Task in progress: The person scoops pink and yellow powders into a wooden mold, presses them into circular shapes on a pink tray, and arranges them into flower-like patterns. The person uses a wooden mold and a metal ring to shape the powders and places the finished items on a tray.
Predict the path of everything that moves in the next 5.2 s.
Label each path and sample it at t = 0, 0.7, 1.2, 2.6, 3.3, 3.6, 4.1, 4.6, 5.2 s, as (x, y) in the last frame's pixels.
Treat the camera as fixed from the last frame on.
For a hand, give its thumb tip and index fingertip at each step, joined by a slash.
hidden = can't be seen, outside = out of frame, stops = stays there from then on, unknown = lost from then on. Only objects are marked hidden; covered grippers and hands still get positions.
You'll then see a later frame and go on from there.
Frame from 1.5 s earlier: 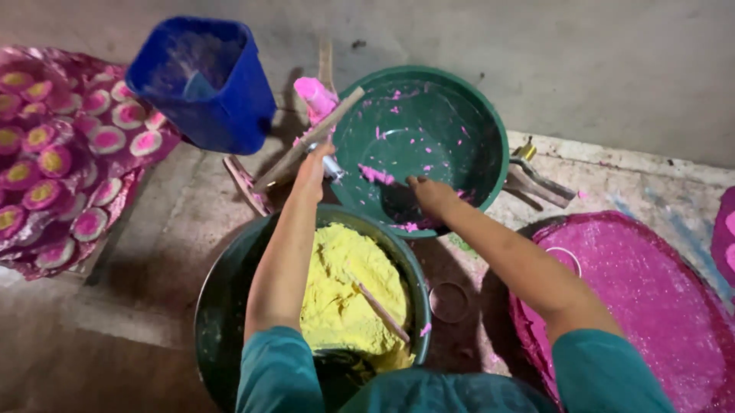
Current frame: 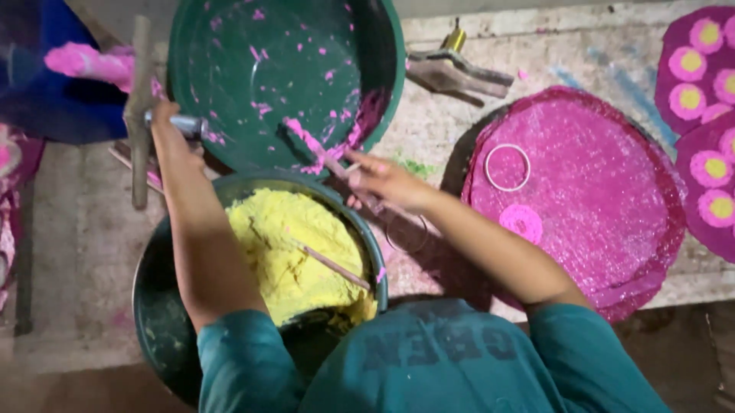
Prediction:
wooden press mold with silver tube and pink dough: (138, 109) (109, 177) (112, 360) (215, 281) (164, 328) (159, 288) (100, 321) (112, 308) (132, 289)
green basin with pink dough scraps: (285, 69) (285, 69) (285, 69) (285, 69) (285, 69) (277, 43) outside (302, 42) (300, 74)
wooden stick coated in pink dough: (331, 163) (339, 138) (339, 138) (339, 138) (339, 138) (326, 104) (430, 12) (350, 101) (327, 115)
green basin of yellow dough: (262, 287) (262, 287) (262, 287) (262, 287) (262, 287) (262, 287) (262, 287) (262, 287) (263, 255)
left hand: (174, 103)/(182, 100) (110, 167)/(128, 160) (172, 362)/(153, 341) (259, 291)/(237, 259) (200, 313)/(188, 306) (199, 294)/(187, 284) (144, 305)/(128, 299) (153, 299)/(161, 297) (171, 287)/(146, 284)
right hand: (355, 183)/(343, 155) (568, 209)/(557, 192) (663, 228)/(666, 222) (647, 258)/(648, 238) (475, 101)/(471, 79) (388, 69)/(387, 61) (505, 68)/(508, 63) (442, 81)/(447, 67) (388, 201)/(379, 179)

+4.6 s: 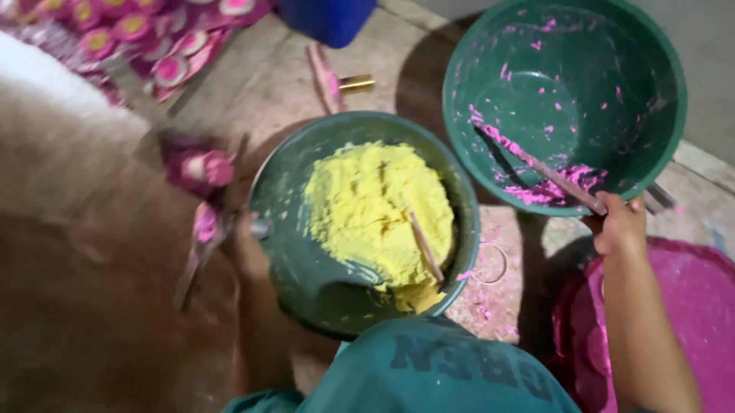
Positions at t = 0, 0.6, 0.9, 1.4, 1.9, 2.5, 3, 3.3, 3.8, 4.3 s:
wooden press mold with silver tube and pink dough: (209, 201) (261, 203) (252, 200) (212, 199) hidden hidden (305, 287) (301, 305) (202, 246) (212, 194)
green basin with pink dough scraps: (564, 103) (550, 130) stops
wooden stick coated in pink dough: (540, 168) (520, 169) stops
green basin of yellow dough: (364, 224) (396, 244) (391, 233) (364, 214) (364, 214) (364, 214) (364, 214) (364, 214) (364, 214) (358, 231)
left hand: (242, 215)/(246, 216) (289, 222)/(271, 206) (282, 222)/(276, 210) (247, 212)/(249, 207) (329, 173)/(331, 170) (342, 226)/(346, 223) (325, 313)/(329, 303) (323, 330)/(328, 314) (232, 271)/(239, 248) (230, 223)/(235, 198)
right hand: (603, 194)/(615, 185) (481, 263)/(486, 239) (453, 286)/(458, 270) (523, 275)/(524, 259) (459, 322)/(455, 318) (458, 380)/(454, 372) outside outside outside/(456, 409) (487, 240)/(472, 226)

